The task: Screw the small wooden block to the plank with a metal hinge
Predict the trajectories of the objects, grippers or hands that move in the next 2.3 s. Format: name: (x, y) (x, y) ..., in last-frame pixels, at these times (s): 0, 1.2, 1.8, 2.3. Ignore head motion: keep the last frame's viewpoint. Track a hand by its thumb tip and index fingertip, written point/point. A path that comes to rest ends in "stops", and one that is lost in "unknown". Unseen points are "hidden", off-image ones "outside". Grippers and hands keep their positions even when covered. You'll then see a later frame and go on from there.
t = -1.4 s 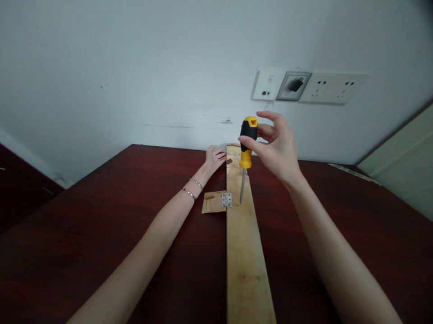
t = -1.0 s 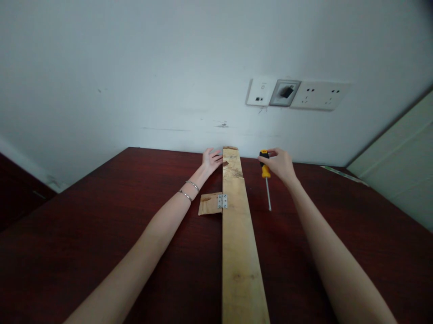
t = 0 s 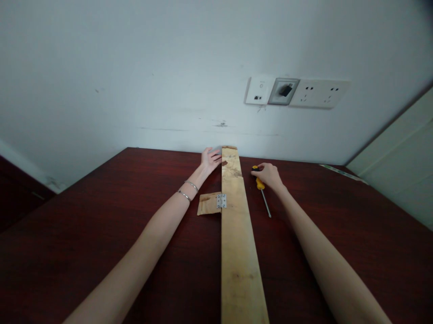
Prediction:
right hand: (252, 173)/(256, 168) (254, 163)/(258, 163) (239, 179)/(237, 184) (236, 180)/(235, 181)

